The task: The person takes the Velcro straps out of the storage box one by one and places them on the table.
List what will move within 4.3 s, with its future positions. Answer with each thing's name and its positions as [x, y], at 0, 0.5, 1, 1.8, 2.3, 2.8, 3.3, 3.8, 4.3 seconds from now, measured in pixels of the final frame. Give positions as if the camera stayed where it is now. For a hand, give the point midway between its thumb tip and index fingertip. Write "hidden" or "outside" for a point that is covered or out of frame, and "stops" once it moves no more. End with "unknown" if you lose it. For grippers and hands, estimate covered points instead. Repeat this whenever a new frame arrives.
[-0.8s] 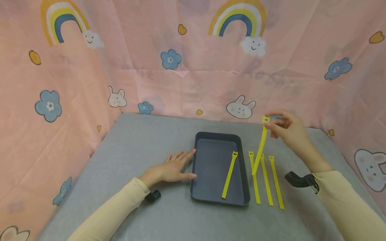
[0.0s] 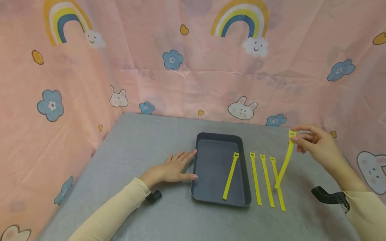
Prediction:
yellow Velcro strap: [286, 161] [299, 174] [298, 184] [291, 184] stops
right hand: [295, 133] [305, 145] [301, 153] [287, 158] [286, 160] [286, 157] [271, 148] [255, 149] [238, 154]

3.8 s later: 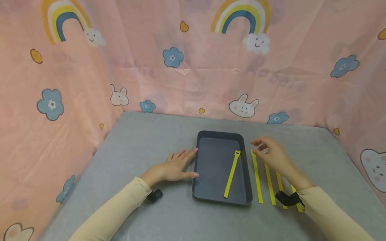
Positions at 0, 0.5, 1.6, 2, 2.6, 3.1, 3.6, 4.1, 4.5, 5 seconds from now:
yellow Velcro strap: [232, 174] [232, 174] [232, 175] [230, 175] [223, 175] [219, 173] stops
right hand: [257, 148] [239, 152] [228, 160] [226, 161] [219, 160] [213, 157] [218, 138] [219, 141] [220, 146] [221, 148]

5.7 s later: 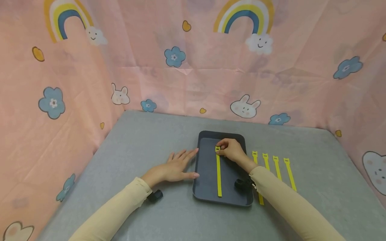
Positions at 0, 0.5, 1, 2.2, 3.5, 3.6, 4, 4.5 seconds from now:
yellow Velcro strap: [219, 172] [218, 172] [218, 172] [219, 167] [245, 145] [250, 142] [270, 140] [300, 142]
right hand: [222, 149] [223, 150] [222, 150] [223, 143] [257, 121] [262, 119] [285, 116] [319, 116]

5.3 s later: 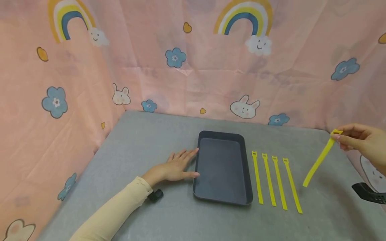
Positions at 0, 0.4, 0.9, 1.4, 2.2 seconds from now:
yellow Velcro strap: [321, 159] [322, 178] [312, 183] [306, 186] [307, 187]
right hand: [334, 133] [326, 151] [317, 156] [304, 159] [301, 161]

